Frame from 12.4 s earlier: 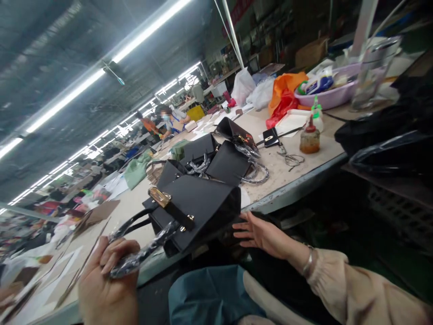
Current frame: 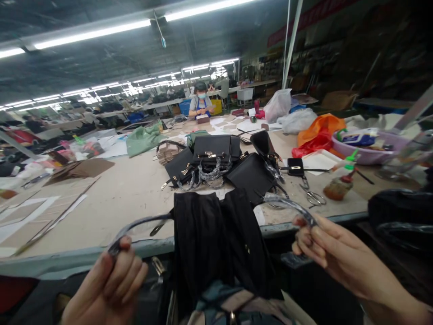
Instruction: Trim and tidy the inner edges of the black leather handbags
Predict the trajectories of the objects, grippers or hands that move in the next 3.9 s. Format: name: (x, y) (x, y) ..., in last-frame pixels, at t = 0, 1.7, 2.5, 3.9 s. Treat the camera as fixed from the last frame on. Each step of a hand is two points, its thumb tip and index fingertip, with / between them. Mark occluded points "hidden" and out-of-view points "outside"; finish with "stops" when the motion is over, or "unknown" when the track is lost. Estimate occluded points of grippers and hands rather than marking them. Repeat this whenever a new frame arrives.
black leather handbag with black lining: (220, 244) (218, 215) stops
left hand: (127, 259)/(131, 252) (197, 213)/(199, 211) (199, 211)/(200, 209) (198, 211)/(193, 201)
right hand: (301, 230)/(287, 225) (219, 242)/(218, 245) (193, 204)/(196, 206) (199, 204)/(198, 202)

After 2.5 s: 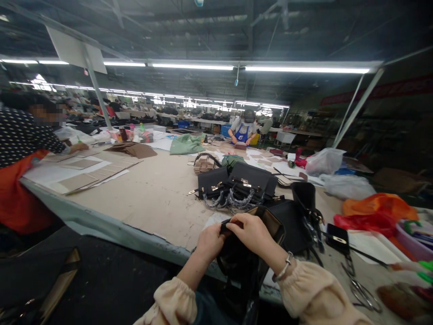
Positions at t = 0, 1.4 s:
left hand: (226, 232)/(227, 230) (228, 232)/(227, 220)

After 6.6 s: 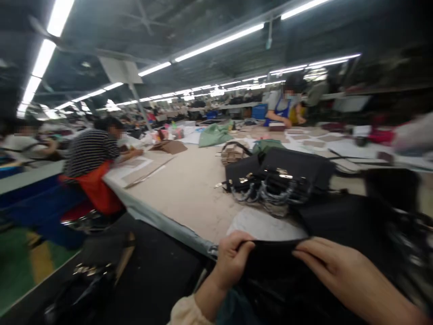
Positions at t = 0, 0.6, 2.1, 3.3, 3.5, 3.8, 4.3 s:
black leather handbag with black lining: (277, 280) (290, 298) (293, 276) (293, 276) (293, 277) (297, 278) (305, 285)
left hand: (255, 245)/(261, 247) (253, 243)/(256, 242) (263, 233)/(263, 234) (269, 232)/(263, 230) (270, 234)/(264, 232) (276, 237)/(276, 239) (284, 227)/(283, 229)

